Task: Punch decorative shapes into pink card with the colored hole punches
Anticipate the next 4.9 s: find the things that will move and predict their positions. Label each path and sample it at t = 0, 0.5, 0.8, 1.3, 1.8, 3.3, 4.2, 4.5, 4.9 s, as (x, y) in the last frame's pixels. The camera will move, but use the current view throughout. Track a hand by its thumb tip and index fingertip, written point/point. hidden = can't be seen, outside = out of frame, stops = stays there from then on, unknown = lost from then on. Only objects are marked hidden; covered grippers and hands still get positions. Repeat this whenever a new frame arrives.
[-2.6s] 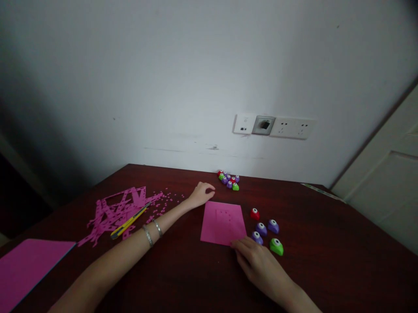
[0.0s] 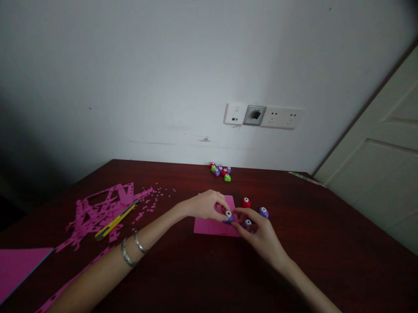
purple craft punch: (229, 217) (232, 218) (239, 210) (237, 220) (235, 221) (232, 223) stops
small punched pink card: (217, 210) (217, 210) (217, 210) (218, 215) (220, 217) stops
left hand: (228, 221)/(234, 219) (229, 221)/(235, 215) (215, 205)/(215, 200) (216, 214)/(212, 201) (215, 209)/(213, 205) (215, 204)/(216, 201) stops
right hand: (234, 222)/(232, 211) (234, 223)/(233, 215) (242, 214)/(239, 210) (240, 224)/(237, 219) (240, 226)/(236, 220) (236, 227)/(232, 220) stops

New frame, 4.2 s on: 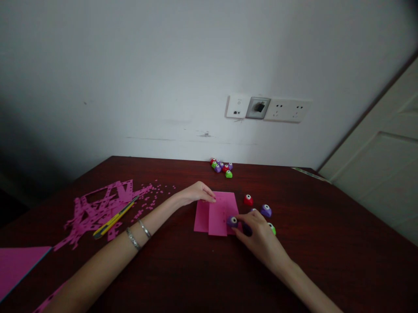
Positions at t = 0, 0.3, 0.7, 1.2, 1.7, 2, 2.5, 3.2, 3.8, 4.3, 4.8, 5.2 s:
left hand: (217, 203)/(217, 200) (216, 203)/(216, 200) (216, 203)/(216, 200) (217, 203)/(217, 201) (218, 202)/(218, 200) (219, 204)/(219, 201) (221, 209)/(222, 198) (222, 234)/(227, 207) (224, 233)/(227, 208) (225, 207)/(220, 210) (236, 219)/(223, 226) (239, 228)/(223, 233)
right hand: (237, 227)/(232, 220) (236, 226)/(232, 220) (237, 227)/(232, 220) (236, 229)/(232, 222) (235, 229)/(229, 224) (234, 231)/(228, 224) (234, 232)/(228, 224) (234, 232)/(228, 225) (234, 232)/(228, 225) (234, 216)/(242, 227) unknown

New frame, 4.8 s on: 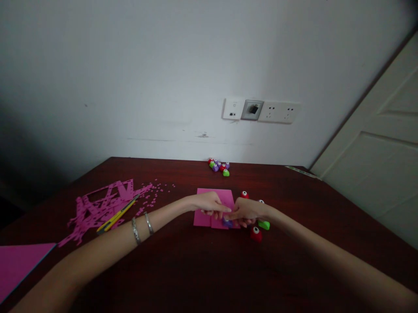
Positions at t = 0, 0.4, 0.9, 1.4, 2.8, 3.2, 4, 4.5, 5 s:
purple craft punch: (227, 223) (228, 224) (227, 223) (228, 222) (256, 202) (273, 214) stops
left hand: (233, 212)/(221, 219) (236, 220)/(221, 226) (235, 223)/(219, 226) (222, 211)/(217, 206) (218, 220)/(215, 209) (217, 220)/(214, 209) (218, 219)/(214, 209) (220, 189)/(218, 188) (227, 174)/(224, 171)

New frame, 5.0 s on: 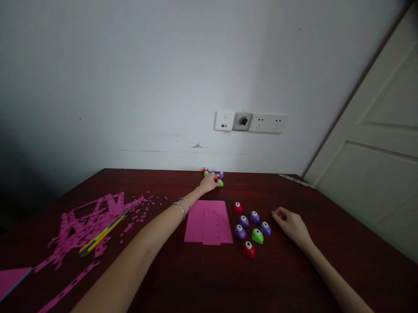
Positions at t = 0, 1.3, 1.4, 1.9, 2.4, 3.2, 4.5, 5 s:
green craft punch: (220, 183) (212, 211) (211, 211) (212, 218) (211, 217) (232, 217) (225, 223) (221, 225)
small punched pink card: (211, 227) (211, 227) (211, 227) (211, 227) (211, 227) (213, 226) (209, 215) (209, 216)
left hand: (221, 185)/(218, 182) (212, 217)/(212, 209) (212, 217)/(213, 209) (212, 224)/(212, 215) (212, 225)/(213, 217) (211, 217)/(207, 209) (203, 202)/(203, 201) (203, 203)/(204, 201)
right hand: (272, 212)/(276, 220) (272, 213)/(276, 220) (272, 213)/(276, 220) (219, 221)/(219, 211) (214, 224)/(211, 217) (236, 221)/(236, 216) (229, 227)/(226, 223) (224, 229)/(224, 225)

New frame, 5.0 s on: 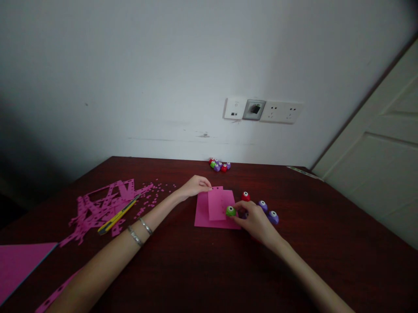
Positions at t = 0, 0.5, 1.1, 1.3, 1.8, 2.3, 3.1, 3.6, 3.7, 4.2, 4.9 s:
green craft punch: (231, 212) (230, 211) (229, 214) (227, 216) (226, 220) (225, 221) (229, 218) stops
small punched pink card: (217, 203) (217, 203) (217, 203) (217, 204) (218, 208) (218, 209) (218, 209) (218, 210) stops
left hand: (212, 191)/(212, 190) (213, 191)/(212, 190) (212, 190)/(211, 189) (212, 191)/(212, 190) (214, 195)/(214, 195) (214, 197)/(214, 197) (211, 196)/(211, 197) (213, 197)/(213, 197) (213, 197)/(212, 197) (214, 197)/(213, 195) (219, 222)/(222, 200)
right hand: (233, 215)/(232, 212) (232, 215)/(232, 212) (232, 217)/(230, 213) (231, 220)/(228, 215) (229, 224)/(226, 218) (228, 226)/(225, 218) (231, 222)/(231, 219) (230, 227)/(238, 226) stops

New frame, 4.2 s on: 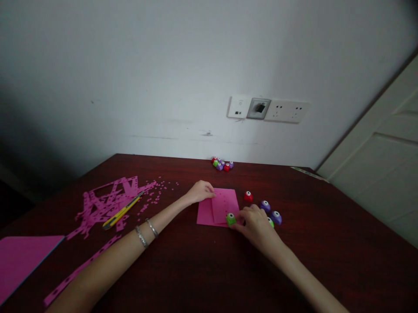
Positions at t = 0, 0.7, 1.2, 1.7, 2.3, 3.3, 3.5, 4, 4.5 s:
left hand: (216, 196)/(215, 193) (221, 220)/(225, 199) (221, 221)/(225, 198) (221, 220)/(224, 198) (222, 221)/(226, 198) (238, 215)/(223, 223) (238, 219)/(224, 226) (239, 221)/(223, 227) (233, 219)/(221, 217)
right hand: (233, 225)/(238, 225) (234, 225)/(239, 226) (231, 226)/(239, 227) (231, 224)/(238, 227) (229, 225)/(238, 226) (225, 216)/(242, 227) (226, 217)/(238, 229) (224, 220)/(239, 228) (227, 216)/(241, 227)

